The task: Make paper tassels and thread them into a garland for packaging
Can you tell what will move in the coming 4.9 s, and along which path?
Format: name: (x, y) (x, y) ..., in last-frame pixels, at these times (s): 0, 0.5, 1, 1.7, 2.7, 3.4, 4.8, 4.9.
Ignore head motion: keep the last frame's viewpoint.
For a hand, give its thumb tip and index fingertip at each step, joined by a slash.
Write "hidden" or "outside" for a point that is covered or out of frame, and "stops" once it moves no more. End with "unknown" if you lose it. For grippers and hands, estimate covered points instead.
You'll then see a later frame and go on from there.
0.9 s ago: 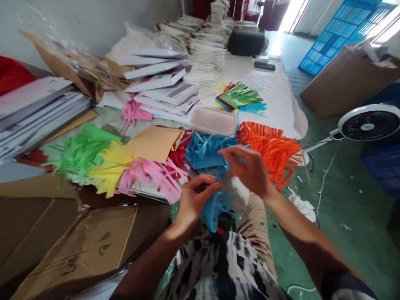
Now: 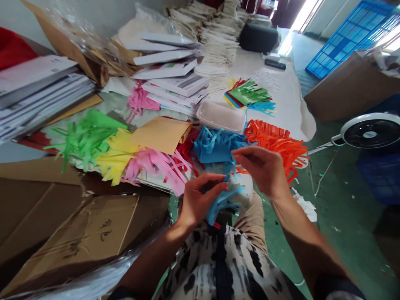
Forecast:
blue paper tassel: (223, 195) (231, 214) (237, 221) (247, 215) (317, 136) (278, 144) stops
left hand: (229, 184)/(226, 178) (248, 203)/(245, 200) (259, 208)/(252, 204) (259, 207)/(249, 199) (245, 202)/(246, 201) (211, 161)/(214, 160) (206, 171)/(211, 168) (204, 176)/(211, 173)
right hand: (234, 155)/(230, 152) (247, 193)/(246, 195) (257, 201)/(257, 205) (256, 207)/(253, 197) (359, 154)/(350, 140) (248, 171)/(241, 166) (240, 181)/(237, 178) (224, 170)/(220, 168)

